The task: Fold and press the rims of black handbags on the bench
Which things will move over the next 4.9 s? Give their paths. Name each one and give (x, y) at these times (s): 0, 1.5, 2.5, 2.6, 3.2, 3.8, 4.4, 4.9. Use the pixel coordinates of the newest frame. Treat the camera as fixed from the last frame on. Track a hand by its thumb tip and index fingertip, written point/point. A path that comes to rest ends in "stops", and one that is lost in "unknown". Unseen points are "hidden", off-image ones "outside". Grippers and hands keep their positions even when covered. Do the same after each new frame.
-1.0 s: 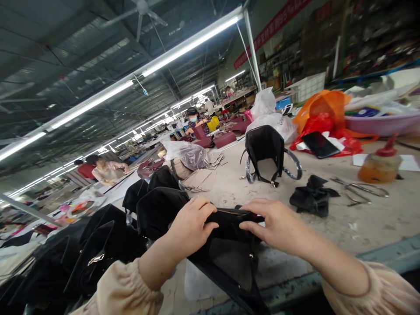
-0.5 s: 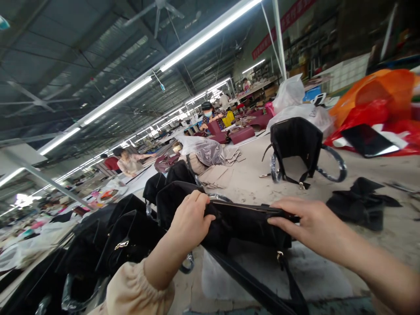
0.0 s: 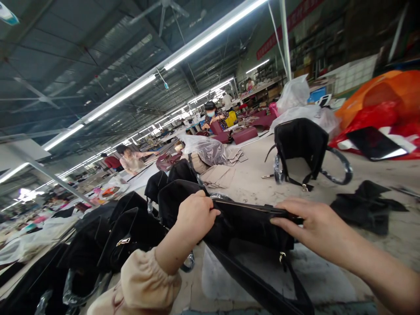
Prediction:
black handbag: (248, 245) (249, 250) (249, 251) (249, 251) (246, 251) (245, 252) (244, 255) (244, 255)
left hand: (218, 211)/(211, 214) (236, 237)/(228, 227) (239, 217)/(234, 226) (239, 217)/(234, 226) (239, 215)/(231, 223) stops
right hand: (275, 218)/(273, 219) (268, 216)/(269, 218) (263, 220)/(273, 227) (262, 219)/(274, 228) (261, 222)/(268, 221) (251, 218)/(255, 221) (251, 215)/(260, 226) (243, 214)/(241, 213)

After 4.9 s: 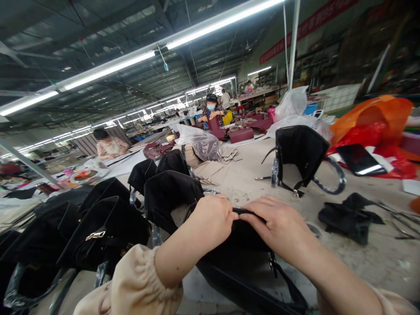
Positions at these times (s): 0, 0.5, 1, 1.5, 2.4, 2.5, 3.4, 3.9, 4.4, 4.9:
black handbag: (241, 261) (237, 257) (235, 258) (229, 260) (263, 276) (262, 275) (255, 274) (254, 271) (252, 271) (248, 274)
left hand: (238, 214)/(230, 221) (223, 212)/(217, 219) (222, 209)/(216, 217) (218, 210)/(213, 217) (236, 210)/(230, 217) (236, 209)/(229, 216) (238, 214)/(229, 221) (229, 210)/(221, 219) (229, 207)/(221, 214) (225, 209)/(219, 217)
right hand: (243, 216)/(241, 213) (245, 214)/(246, 220) (244, 213)/(246, 220) (228, 210)/(232, 213) (269, 219)/(275, 228) (268, 218)/(272, 226) (252, 214)/(261, 223) (252, 213)/(259, 223) (251, 216)/(259, 226) (238, 220)/(242, 211)

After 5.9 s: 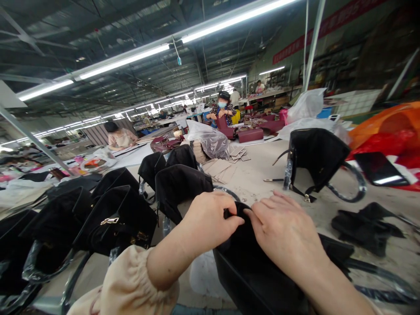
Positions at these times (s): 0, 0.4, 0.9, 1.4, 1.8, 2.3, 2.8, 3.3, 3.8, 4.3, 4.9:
black handbag: (261, 270) (264, 272) (267, 268) (267, 275) (263, 273) (260, 271) (268, 284) (293, 314) (279, 289) (276, 286) (276, 284)
left hand: (243, 222)/(235, 221) (235, 214)/(236, 213) (238, 205)/(234, 213) (235, 208)/(232, 217) (233, 205)/(231, 216) (236, 213)/(232, 201) (220, 235)/(226, 210) (233, 228)/(237, 208) (247, 212)/(243, 216) (246, 207)/(242, 210) (244, 205)/(242, 208)
right hand: (252, 209)/(256, 221) (250, 213)/(259, 217) (268, 215)/(280, 227) (252, 218)/(252, 208) (248, 211)/(252, 215) (247, 209)/(251, 218) (245, 204)/(253, 211) (252, 223)/(265, 238) (260, 219)/(282, 238) (256, 220)/(271, 231) (253, 213)/(272, 229)

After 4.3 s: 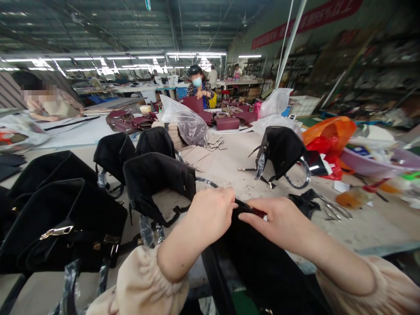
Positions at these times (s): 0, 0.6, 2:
left hand: (233, 202)/(230, 206) (232, 201)/(229, 203) (226, 207)/(218, 211)
right hand: (242, 215)/(254, 222) (239, 208)/(254, 221) (242, 204)/(247, 216)

